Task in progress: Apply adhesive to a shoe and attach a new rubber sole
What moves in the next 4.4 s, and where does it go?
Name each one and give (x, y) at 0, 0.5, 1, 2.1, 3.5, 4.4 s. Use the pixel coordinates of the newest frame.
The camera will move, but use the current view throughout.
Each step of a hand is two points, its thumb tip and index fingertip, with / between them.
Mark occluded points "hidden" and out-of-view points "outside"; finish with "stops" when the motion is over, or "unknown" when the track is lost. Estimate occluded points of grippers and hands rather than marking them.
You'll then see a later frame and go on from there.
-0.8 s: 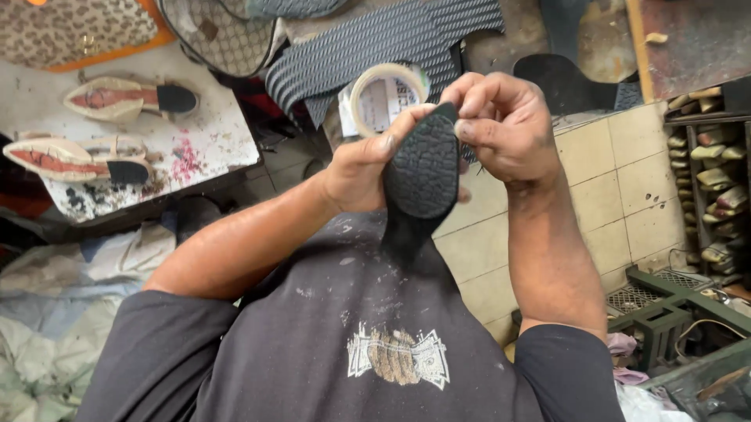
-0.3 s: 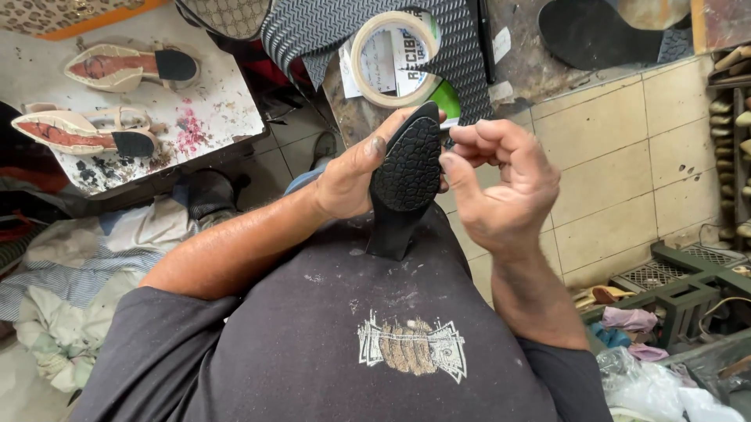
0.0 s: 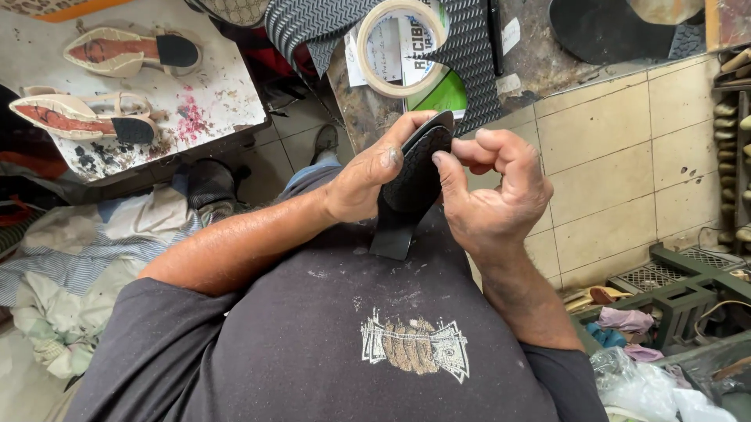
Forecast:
black shoe sole with textured rubber pad: (412, 182) (399, 189) (409, 183) (434, 194) (419, 207) (328, 302)
left hand: (396, 162)/(456, 122) (385, 134)/(437, 145) (385, 146)/(434, 147) (412, 151)/(454, 152) (415, 240)/(418, 209) (339, 270)/(348, 255)
right hand: (433, 149)/(479, 139) (420, 163)/(451, 174) (429, 152)/(460, 110) (479, 190)/(491, 151) (451, 216)/(454, 219) (345, 303)/(364, 267)

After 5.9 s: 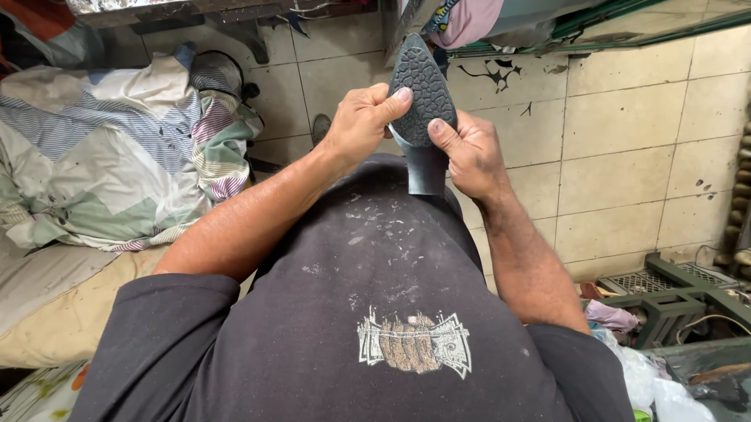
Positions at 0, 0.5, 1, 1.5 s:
black shoe sole with textured rubber pad: (420, 114) (406, 108) (361, 66) (341, 41)
left hand: (410, 95)/(397, 120) (391, 78)/(374, 94) (354, 56)/(384, 18) (326, 57)/outside
right hand: (434, 113)/(427, 134) (411, 111)/(421, 142) (369, 69)/(401, 37) (359, 59)/(367, 35)

